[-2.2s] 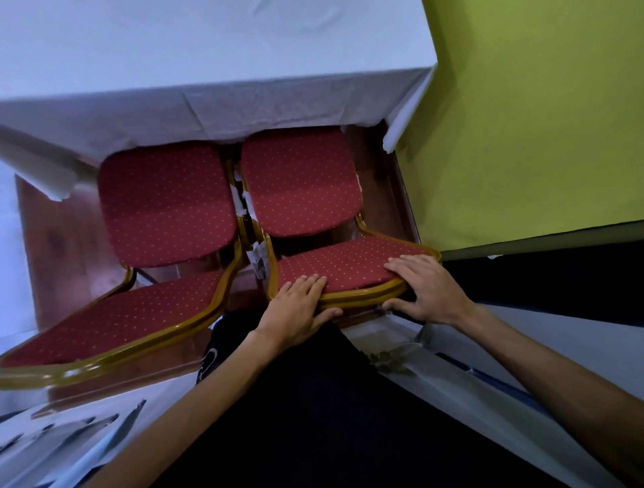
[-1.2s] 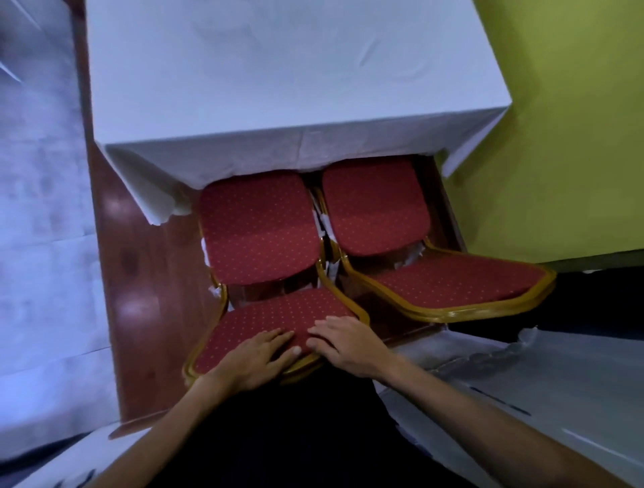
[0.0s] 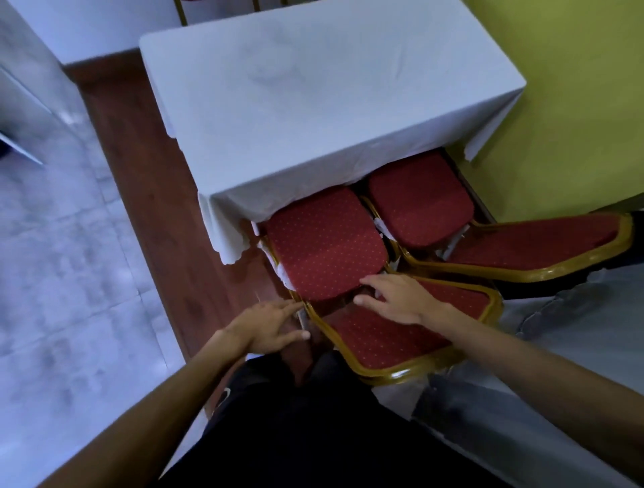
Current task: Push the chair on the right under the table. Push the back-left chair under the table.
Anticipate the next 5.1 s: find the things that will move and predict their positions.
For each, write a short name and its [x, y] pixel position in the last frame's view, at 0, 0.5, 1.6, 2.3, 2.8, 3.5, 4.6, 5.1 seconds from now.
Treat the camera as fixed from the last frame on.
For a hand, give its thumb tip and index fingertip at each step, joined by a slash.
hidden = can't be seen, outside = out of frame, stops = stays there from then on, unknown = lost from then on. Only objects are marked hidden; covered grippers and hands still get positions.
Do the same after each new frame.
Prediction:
left hand: [311, 331]/[302, 299] [225, 206]/[220, 177] [120, 54]/[132, 40] outside outside outside outside outside
right hand: [355, 296]/[362, 279] [293, 172]/[307, 171] [173, 36]/[200, 47] outside outside outside outside outside

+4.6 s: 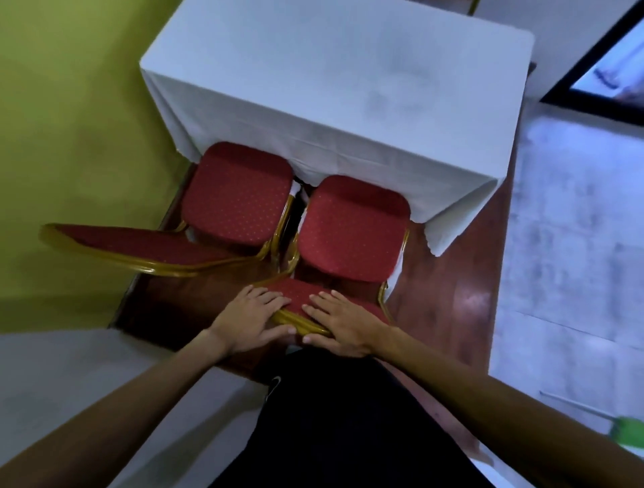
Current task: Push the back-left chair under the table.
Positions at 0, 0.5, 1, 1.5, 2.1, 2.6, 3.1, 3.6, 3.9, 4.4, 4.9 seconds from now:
red padded chair with gold frame: [223, 223] [223, 223] [207, 220] [208, 220] [218, 202] [240, 188] [244, 173] [250, 171] [252, 166] [250, 162] [254, 166]
left hand: [293, 329]/[288, 301] [223, 279]/[225, 257] [75, 259]/[109, 237] [67, 258]/[95, 239] [86, 219]/[107, 205] [115, 189]/[136, 179] [141, 163]/[147, 152] [154, 153]/[159, 144] [159, 141]/[163, 130] [146, 129]/[151, 133] [150, 155]/[154, 129]
right hand: [306, 337]/[307, 302] [253, 304]/[262, 275] [87, 264]/[129, 247] [87, 257]/[128, 257] [110, 226]/[151, 228] [135, 194]/[177, 200] [149, 158]/[187, 158] [170, 149]/[202, 153] [173, 139]/[203, 139] [165, 142]/[199, 135] [164, 188]/[206, 174]

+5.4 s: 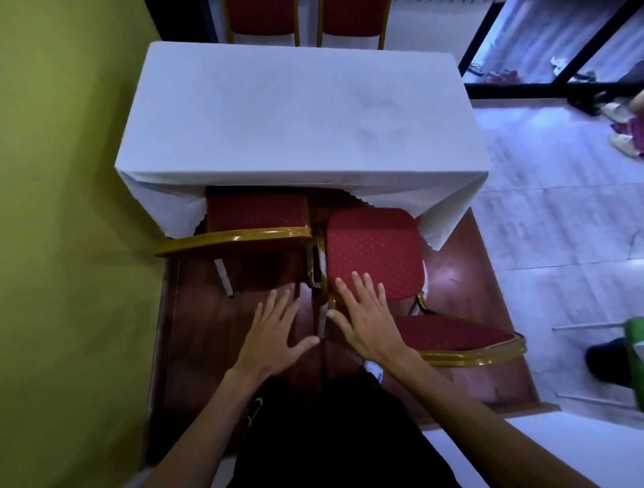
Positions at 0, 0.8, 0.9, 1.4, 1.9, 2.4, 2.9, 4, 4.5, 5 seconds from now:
red padded chair with gold frame: [255, 223] [255, 223] [255, 223] [255, 223] [255, 223] [255, 223] [255, 223] [255, 231] [252, 236] [247, 237]
red padded chair with gold frame: [392, 289] [382, 286] [383, 286] [378, 264] [372, 241] [371, 231] [373, 226] [373, 222] [369, 222] [371, 229]
left hand: [317, 336]/[297, 296] [449, 367]/[415, 334] [450, 366]/[416, 335] [436, 312]/[406, 294] [421, 259]/[392, 243] [422, 234]/[389, 217] [424, 224]/[395, 207] [326, 240]/[315, 208] [305, 235]/[308, 220] [288, 244]/[293, 230]
right hand: [331, 309]/[340, 280] [482, 360]/[472, 342] [481, 360]/[473, 346] [467, 309]/[460, 300] [453, 257]/[444, 247] [454, 230]/[445, 221] [456, 219]/[448, 209] [372, 226]/[377, 209] [370, 228]/[384, 222] [361, 230]/[376, 229]

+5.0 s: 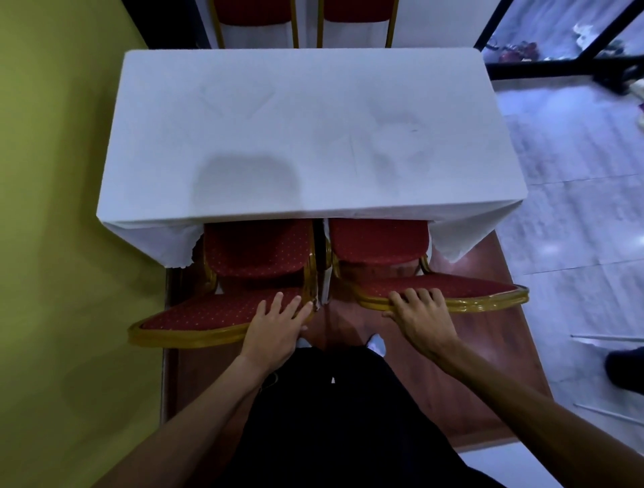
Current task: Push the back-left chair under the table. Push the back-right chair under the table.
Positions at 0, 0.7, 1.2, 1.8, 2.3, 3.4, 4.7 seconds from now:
left hand: [302, 326]/[307, 304] [302, 332]/[305, 309] [309, 326]/[310, 305] [311, 321]/[310, 300] [316, 323]/[306, 296] [515, 316]/[495, 289] [557, 206]/[535, 181]
right hand: [387, 307]/[403, 300] [392, 310]/[400, 299] [401, 319]/[405, 304] [391, 324]/[395, 301] [390, 319]/[390, 294] [524, 307]/[510, 280] [565, 200]/[544, 182]

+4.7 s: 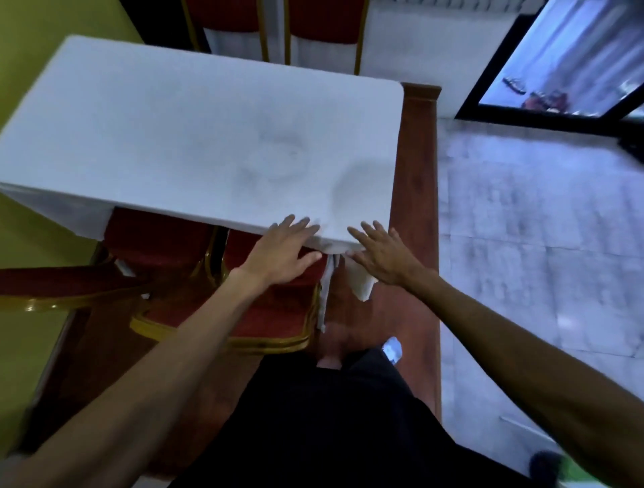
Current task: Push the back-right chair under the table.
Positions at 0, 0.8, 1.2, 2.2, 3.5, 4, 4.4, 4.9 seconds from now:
left hand: [318, 254]/[315, 223] [450, 91]/[433, 62] [461, 57]/[447, 34] outside outside outside outside outside
right hand: [349, 252]/[353, 229] [515, 41]/[517, 27] [500, 36]/[498, 36] outside outside outside outside outside

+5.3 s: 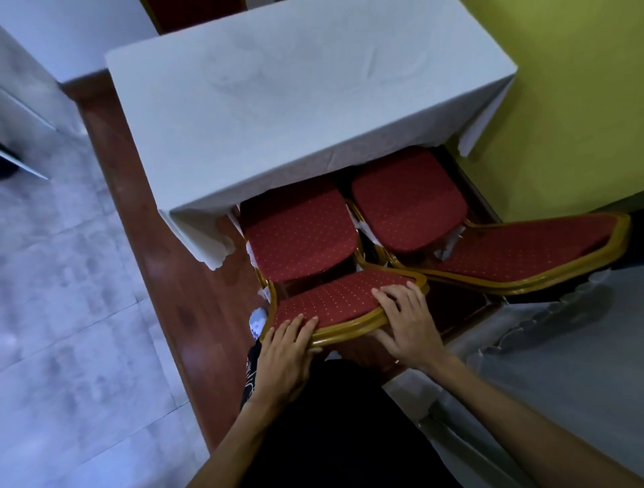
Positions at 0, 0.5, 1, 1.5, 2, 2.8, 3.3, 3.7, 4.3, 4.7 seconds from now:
red padded chair with gold frame: [438, 223] [438, 223] [438, 223] [438, 223] [438, 223] [433, 227] [431, 229] [428, 222] [415, 197] [410, 188]
red padded chair with gold frame: [314, 262] [310, 254] [316, 232] [312, 226] stops
left hand: [318, 345]/[312, 322] [323, 313]/[310, 292] [324, 270]/[314, 253] [330, 259]/[312, 240] [385, 239]/[356, 227] [502, 262]/[480, 227] [562, 283]/[544, 249] [547, 268]/[520, 242] [497, 195]/[474, 184] [502, 179]/[468, 173]
right hand: [367, 325]/[377, 291] [369, 287]/[368, 255] [367, 245]/[363, 222] [364, 240]/[357, 223] [388, 234]/[378, 212] [525, 280]/[516, 257] [598, 253]/[588, 233] [593, 240]/[580, 226] [542, 174]/[529, 161] [532, 166]/[522, 148]

